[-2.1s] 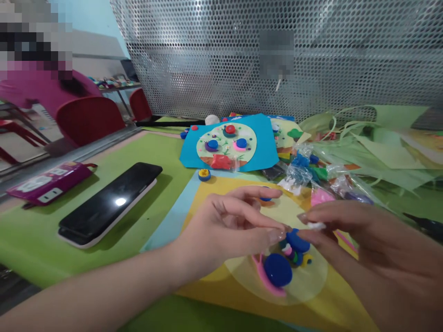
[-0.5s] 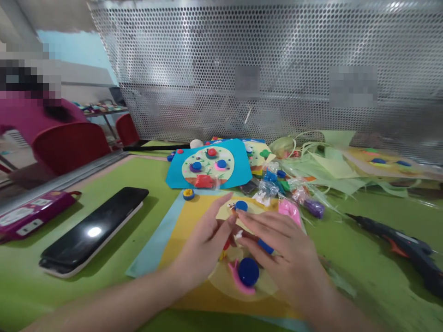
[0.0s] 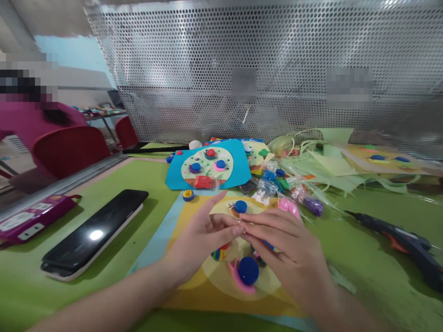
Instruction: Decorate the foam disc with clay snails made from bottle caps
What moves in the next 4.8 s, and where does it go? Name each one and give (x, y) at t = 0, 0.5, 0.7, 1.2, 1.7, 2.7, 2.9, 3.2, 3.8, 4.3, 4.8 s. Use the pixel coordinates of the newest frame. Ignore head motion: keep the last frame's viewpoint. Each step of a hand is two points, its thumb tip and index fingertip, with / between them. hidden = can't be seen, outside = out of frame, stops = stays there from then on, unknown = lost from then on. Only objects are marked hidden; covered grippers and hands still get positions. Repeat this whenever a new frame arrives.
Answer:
small white clay piece: (240, 222) (243, 221) (237, 216) (242, 228) (243, 222) (237, 221) (233, 222) (238, 232) hidden hidden hidden
left hand: (246, 225)/(225, 190) (240, 216)/(226, 194) (236, 209)/(223, 189) (242, 218)/(235, 199) (243, 219)/(235, 200) (241, 217)/(237, 217) (239, 216)/(230, 225) (240, 230)/(235, 247) (232, 252)/(226, 259) (238, 266)/(229, 271) (224, 252)/(257, 242)
right hand: (250, 231)/(239, 230) (258, 224)/(251, 227) (260, 218)/(251, 217) (248, 230)/(241, 226) (259, 223)/(253, 226) (254, 217)/(256, 226) (254, 219)/(261, 235) (256, 218)/(246, 219) (251, 227)/(263, 243) (255, 233)/(253, 242) (257, 229)/(255, 239)

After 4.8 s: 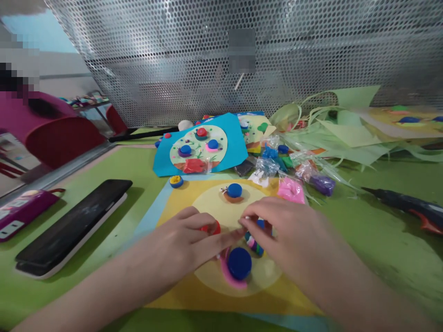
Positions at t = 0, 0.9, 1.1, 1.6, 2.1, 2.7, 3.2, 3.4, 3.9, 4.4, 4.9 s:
left hand: (209, 244)/(247, 232) (226, 278)/(232, 244) (217, 276)/(228, 242) (221, 285)/(236, 242) (207, 280)/(230, 233) (208, 261)/(227, 238) (219, 231)/(225, 210) (224, 235)/(233, 209) (223, 241)/(235, 198) (212, 242)/(233, 197) (207, 252)/(236, 203)
right hand: (248, 217)/(247, 227) (251, 217)/(251, 227) (252, 217)/(251, 228) (252, 216)/(250, 226) (246, 220)/(242, 234) (220, 256)/(214, 271) (245, 193)/(230, 209) (249, 191)/(232, 201) (250, 192)/(235, 198) (251, 192)/(238, 203) (250, 193)/(240, 205)

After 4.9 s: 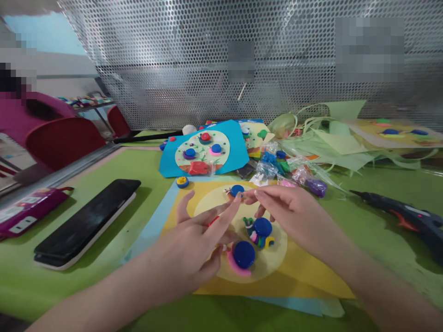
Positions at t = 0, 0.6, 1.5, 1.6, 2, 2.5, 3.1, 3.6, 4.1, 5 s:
clear bag of white clay: (260, 179) (260, 179) (260, 179) (260, 179) (260, 179) (254, 180) (249, 192) (242, 196) (233, 221) (218, 175)
left hand: (216, 244)/(243, 200) (213, 248)/(244, 205) (207, 216)/(222, 175) (207, 207)/(217, 172) (221, 197)/(224, 172) (257, 164)/(255, 158) (253, 171)/(251, 174) (241, 183)/(241, 190) (240, 195)/(237, 204) (214, 163)/(214, 170)
right hand: (254, 191)/(245, 203) (254, 196)/(239, 201) (290, 167)/(281, 166) (289, 175)/(283, 170) (272, 173)/(275, 171) (272, 173)/(268, 171) (265, 176)/(265, 180) (253, 187)/(254, 190) (239, 198)/(250, 209) (294, 170)/(287, 167)

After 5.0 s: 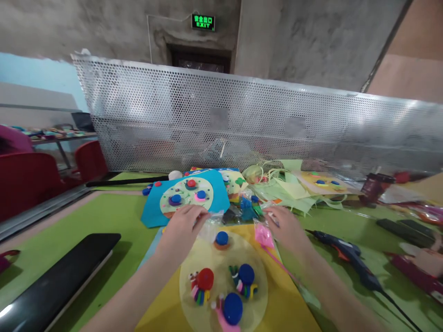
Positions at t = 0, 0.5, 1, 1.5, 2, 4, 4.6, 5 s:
clear bag of white clay: (211, 226) (204, 218) (201, 221) (198, 220) (198, 220) hidden (200, 218) (199, 218)
bag of purple clay: (281, 227) (279, 225) (273, 225) (242, 231) stops
left hand: (207, 215)/(206, 220) (199, 216)/(206, 216) (204, 231)/(203, 239) stops
right hand: (267, 216)/(262, 213) (275, 225)/(273, 215) (272, 215)/(273, 209) (264, 216)/(259, 211) (272, 223)/(275, 212) (268, 223)/(266, 216) (265, 221)/(268, 216) (266, 217)/(271, 206)

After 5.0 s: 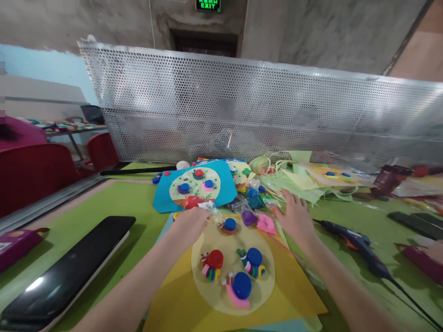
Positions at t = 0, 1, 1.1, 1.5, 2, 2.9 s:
bag of dark brown clay: (238, 205) (237, 204) (236, 204) (237, 205) (244, 228) (268, 221)
left hand: (210, 223)/(206, 220) (210, 226)/(208, 219) (212, 224)/(209, 217) (233, 212)/(229, 224) (244, 220)/(239, 240) (251, 238)/(245, 218)

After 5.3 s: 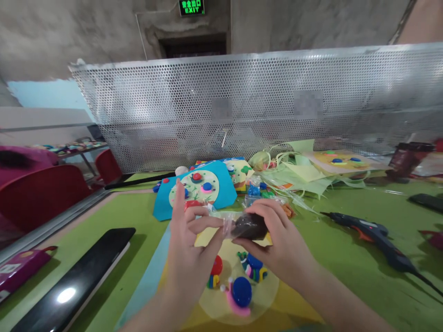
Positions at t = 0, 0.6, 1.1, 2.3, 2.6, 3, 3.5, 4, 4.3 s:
bag of dark brown clay: (249, 227) (251, 221) (260, 213) (256, 221) (254, 221) (249, 235) (245, 242) (247, 239) (257, 225)
right hand: (238, 234)/(245, 213) (240, 228)/(246, 210) (247, 218)/(255, 203) (247, 214)/(247, 217) (244, 220)/(242, 221) (243, 220)/(244, 229) (238, 224)/(242, 230) (243, 217)/(241, 222) (256, 207)/(251, 209)

